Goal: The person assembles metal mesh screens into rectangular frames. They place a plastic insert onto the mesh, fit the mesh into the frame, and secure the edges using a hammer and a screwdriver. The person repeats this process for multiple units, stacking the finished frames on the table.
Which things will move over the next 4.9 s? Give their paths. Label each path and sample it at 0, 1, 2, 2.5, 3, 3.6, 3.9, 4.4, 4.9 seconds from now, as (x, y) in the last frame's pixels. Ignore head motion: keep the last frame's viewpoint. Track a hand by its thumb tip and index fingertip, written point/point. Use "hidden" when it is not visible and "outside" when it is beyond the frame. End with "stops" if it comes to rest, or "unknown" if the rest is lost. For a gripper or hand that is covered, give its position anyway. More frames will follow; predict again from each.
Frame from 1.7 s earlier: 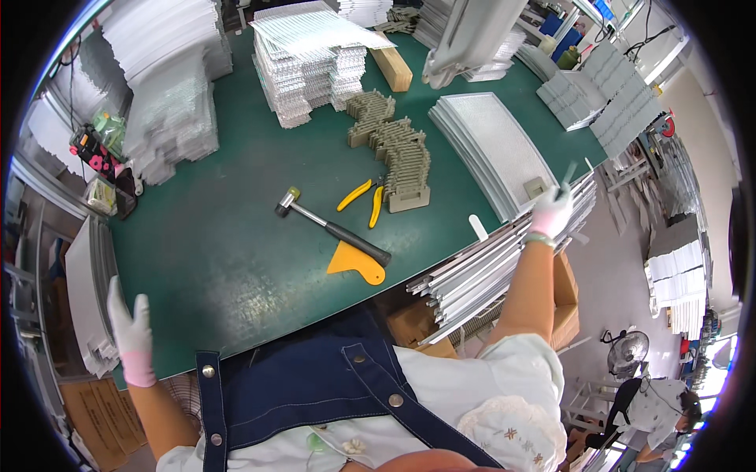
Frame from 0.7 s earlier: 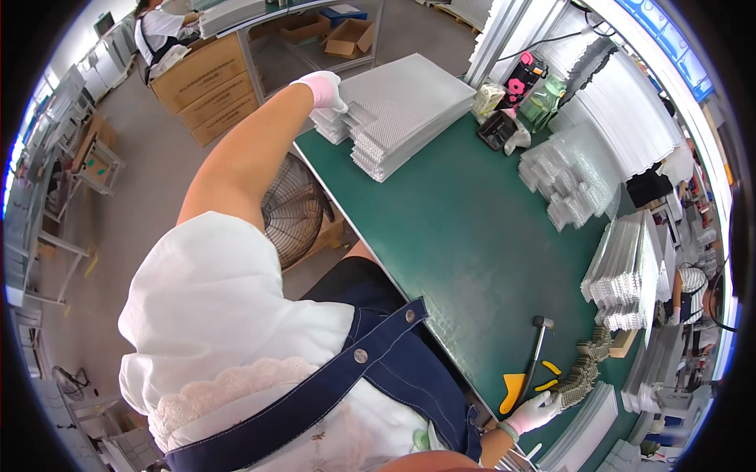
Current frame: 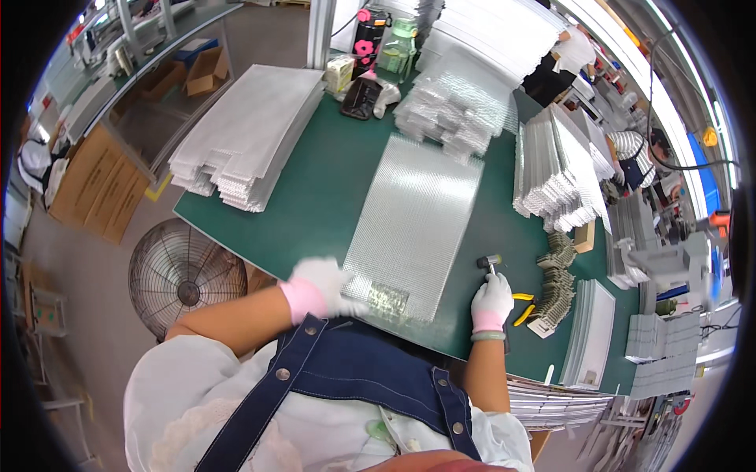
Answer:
silver expanded mesh sheet: (579, 165) (554, 53) (413, 243) (420, 237) stops
silver expanded mesh sheet: hidden hidden hidden hidden (586, 164) (586, 164) (588, 161) (549, 156) (470, 227)
left hand: (353, 311)/(342, 280) (381, 283)/(397, 247) (379, 241)/(364, 215) (375, 241)/(376, 217) (381, 246)/(387, 233) (375, 246)/(379, 236) (379, 245)/(381, 234) (480, 281)/(487, 219) (397, 271)/(406, 248)
right hand: (484, 285)/(490, 277) (557, 91)/(562, 87) (431, 288)/(447, 290) (430, 293)/(452, 291) (601, 187)/(617, 196) (591, 185)/(597, 194) (622, 158)/(636, 167) (572, 260)/(595, 239) (519, 308)/(525, 279)

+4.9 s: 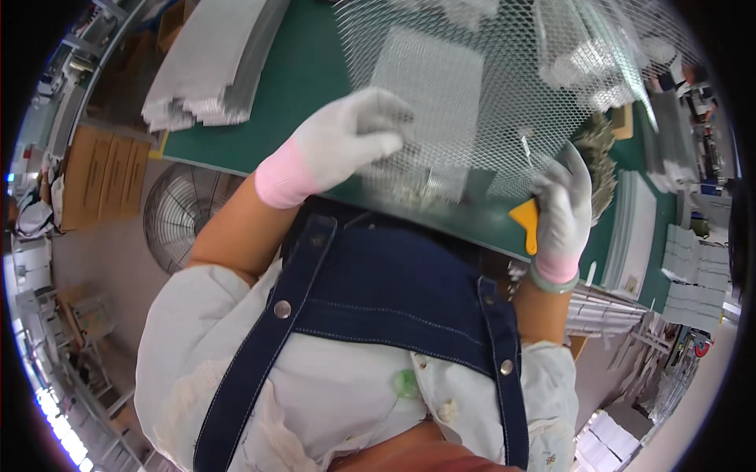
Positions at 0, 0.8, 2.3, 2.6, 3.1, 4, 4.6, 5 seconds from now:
silver expanded mesh sheet: (484, 77) (420, 112) (422, 142) (417, 139) (410, 148) (407, 156) (406, 156) (399, 156)
gray-green plastic insert: (582, 216) (582, 216) (569, 234) (561, 235) (438, 264) (398, 229) (395, 224) (392, 226)
left hand: (398, 140)/(408, 113) (380, 140)/(353, 128) (364, 198)/(371, 214) (368, 188)/(376, 202) (368, 188)/(374, 197) (372, 201)/(380, 198) (369, 201)/(381, 201) (383, 218)/(382, 224)
right hand: (561, 182)/(564, 149) (446, 157)/(478, 143) (554, 238)/(576, 230) (552, 228)/(567, 232) (461, 270)/(461, 253) (411, 227)/(405, 224) (410, 220)/(402, 221) (433, 217)/(421, 219)

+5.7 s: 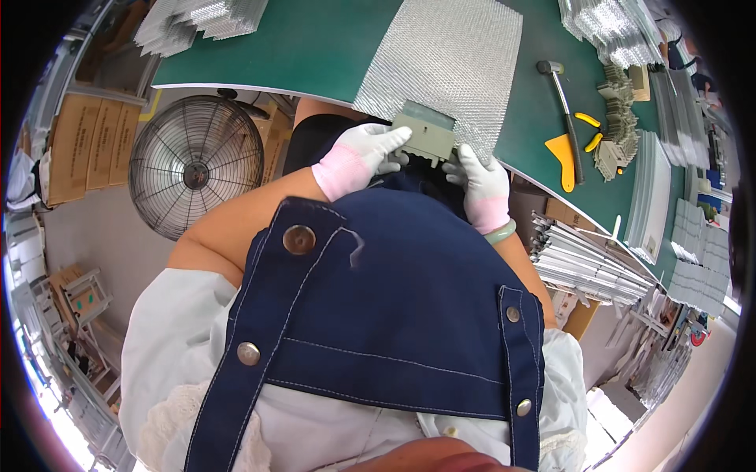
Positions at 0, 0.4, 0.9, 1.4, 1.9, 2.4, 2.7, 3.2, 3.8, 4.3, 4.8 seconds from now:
silver expanded mesh sheet: (446, 68) (454, 68) (451, 67) (446, 74) (453, 86) (458, 99) (470, 86) (464, 57) stops
gray-green plastic insert: (424, 138) (429, 137) (437, 131) (448, 144) (451, 154) (463, 171) (467, 167) (467, 113) stops
aluminum frame strip: hidden hidden hidden hidden hidden hidden (583, 278) (591, 258) (508, 186) (432, 224) (420, 201)
left hand: (411, 133)/(408, 147) (441, 97)/(468, 73) (457, 110)/(468, 72) (441, 115)/(463, 82) (447, 125)/(469, 95) (432, 126)/(461, 116) (437, 172)/(489, 143) (513, 252)/(538, 200) (432, 22)/(450, 27) (389, 137)/(385, 119) (377, 134)/(357, 148)
right hand: (465, 147)/(456, 149) (430, 145)/(409, 157) (442, 127)/(417, 142) (457, 142)/(431, 156) (451, 153)/(432, 155) (553, 253)/(549, 264) (530, 249)/(532, 261) (521, 219)/(493, 222) (606, 259)/(596, 240) (528, 179)/(562, 140) (499, 153)/(511, 139)

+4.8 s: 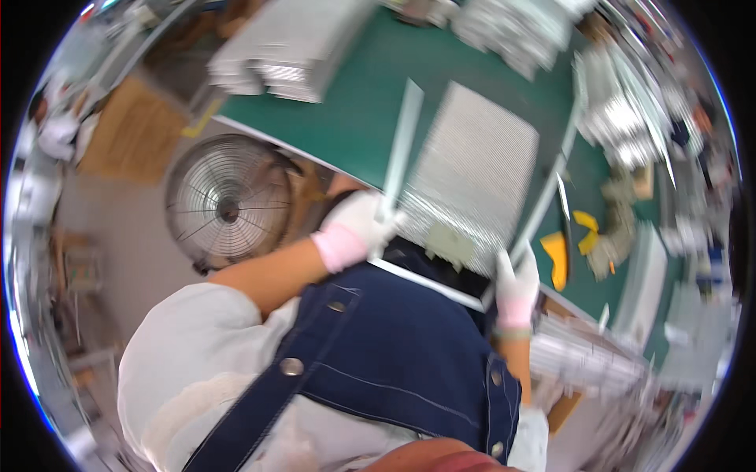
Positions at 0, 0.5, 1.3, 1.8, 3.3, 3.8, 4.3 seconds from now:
silver expanded mesh sheet: (472, 175) (470, 182) (470, 179) (466, 170) (476, 179) (469, 181) (469, 190)
aluminum frame strip: (428, 284) (432, 281) (441, 277) (430, 266) (431, 266) (429, 269) (435, 265)
left hand: (404, 220)/(385, 228) (409, 231)/(396, 233) (410, 235)/(407, 236) (403, 209)/(405, 208) (414, 221)/(428, 219) (413, 217)/(422, 213) (412, 220)/(416, 216)
right hand: (503, 253)/(516, 242) (493, 278)/(490, 277) (496, 272)/(489, 267) (476, 268)/(484, 258) (480, 265)/(466, 255) (480, 263)/(468, 255) (486, 257)/(482, 252)

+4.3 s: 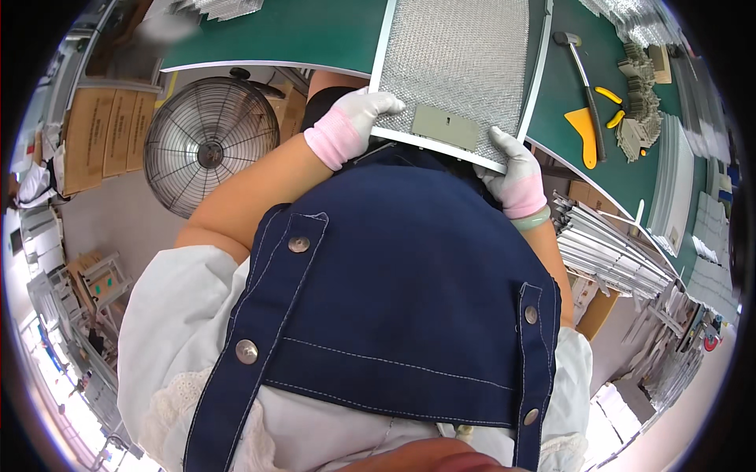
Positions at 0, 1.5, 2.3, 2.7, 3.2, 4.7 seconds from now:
silver expanded mesh sheet: (458, 59) (475, 29) (482, 134) (480, 147) (481, 131) (457, 140)
gray-green plastic insert: (446, 126) (458, 145) (598, 239) (603, 249) (604, 234) (598, 242)
aluminum frame strip: (437, 147) (453, 168) (608, 255) (606, 271) (608, 255) (593, 266)
left hand: (396, 101)/(402, 97) outside (572, 110)/(574, 63) (584, 130)/(572, 88) (516, 56)/(492, 25) (471, 28)/(447, 17)
right hand: (497, 131)/(490, 126) (548, 98)/(536, 103) (602, 128)/(610, 127) (607, 132)/(621, 130) (596, 119)/(615, 125) (507, 39)/(510, 38)

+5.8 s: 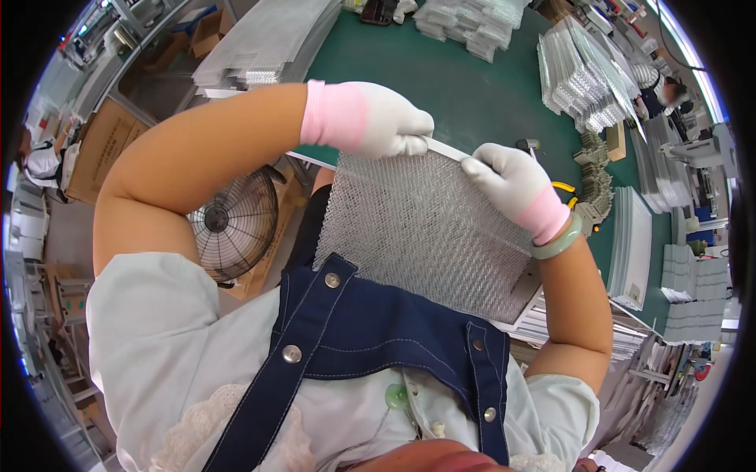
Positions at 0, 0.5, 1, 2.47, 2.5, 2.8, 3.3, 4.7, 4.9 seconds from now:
left hand: (416, 142)/(405, 140) (418, 134)/(400, 130) (418, 138)/(405, 129) (400, 136)/(405, 139) (400, 138)/(406, 140) (403, 136)/(401, 144) (450, 141)/(464, 95) (392, 136)/(379, 131) (380, 136)/(370, 128)
right hand: (463, 165)/(475, 174) (447, 145)/(469, 157) (433, 139)/(447, 152) (441, 130)/(457, 140) (442, 129)/(458, 140) (452, 134)/(461, 140) (452, 145)/(464, 150) (454, 156)/(478, 170) (455, 158)/(476, 168)

